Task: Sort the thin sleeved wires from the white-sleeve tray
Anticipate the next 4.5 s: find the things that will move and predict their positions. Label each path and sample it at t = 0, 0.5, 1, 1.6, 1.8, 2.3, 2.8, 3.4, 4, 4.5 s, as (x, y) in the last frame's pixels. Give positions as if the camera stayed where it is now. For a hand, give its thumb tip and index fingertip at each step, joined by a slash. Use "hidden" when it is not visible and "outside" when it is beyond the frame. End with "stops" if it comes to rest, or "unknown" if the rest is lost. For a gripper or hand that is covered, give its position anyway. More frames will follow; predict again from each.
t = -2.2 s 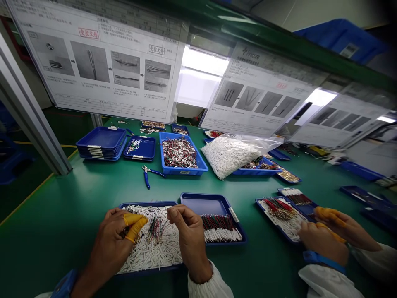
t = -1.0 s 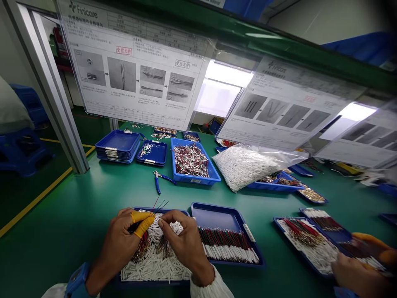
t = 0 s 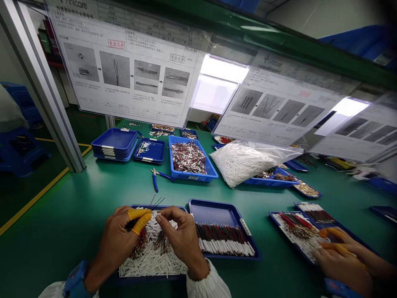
bunch of thin coloured wires: (153, 206) (155, 210) (152, 206) (154, 208) (152, 212) (155, 215) (154, 215) (154, 218) stops
left hand: (147, 218)/(150, 212) (149, 220)/(153, 216) (145, 219)/(150, 212) (148, 219)/(150, 214) (152, 220)/(153, 216) (155, 223)/(156, 219) (154, 222)/(155, 218) (156, 225)/(156, 220) stops
right hand: (158, 215)/(157, 220) (155, 217)/(154, 218) (152, 222)/(151, 222) (162, 212)/(161, 213) (177, 203)/(176, 202) (180, 201)/(180, 201) (172, 205)/(169, 203) (178, 203)/(177, 202) (176, 204)/(175, 203) (176, 205)/(173, 205)

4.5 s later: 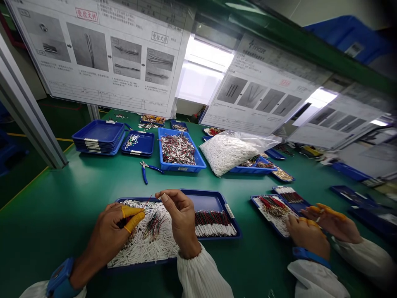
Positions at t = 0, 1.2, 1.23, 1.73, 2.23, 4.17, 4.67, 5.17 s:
bunch of thin coloured wires: (141, 211) (132, 221) (132, 221) (132, 221) (127, 219) hidden hidden (124, 224)
thin wire with white sleeve: (156, 199) (155, 199) (155, 199) (155, 201) (149, 200) hidden hidden (148, 204)
right hand: (162, 195)/(160, 195) (161, 195)/(158, 194) (161, 195)/(158, 194) (160, 196)/(156, 194) (152, 203)/(150, 194) unknown

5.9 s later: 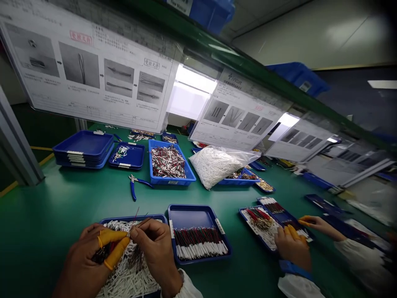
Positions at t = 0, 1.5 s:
thin wire with white sleeve: (131, 231) (180, 238)
left hand: (126, 244)/(122, 237) (123, 247)/(119, 226)
right hand: (128, 231)/(131, 237) (180, 230)/(177, 235)

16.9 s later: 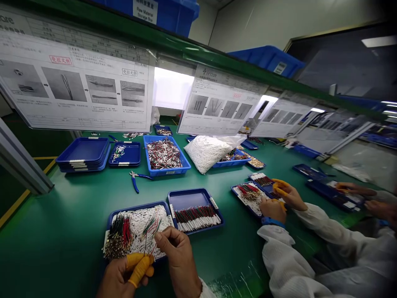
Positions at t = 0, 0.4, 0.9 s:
small fan of thin coloured wires: (148, 243) (120, 212) (113, 205)
left hand: (143, 279)/(151, 266) (118, 233)/(123, 223) (108, 221)/(115, 210)
right hand: (156, 232)/(163, 248) (154, 216)/(153, 221) (140, 226)/(131, 222)

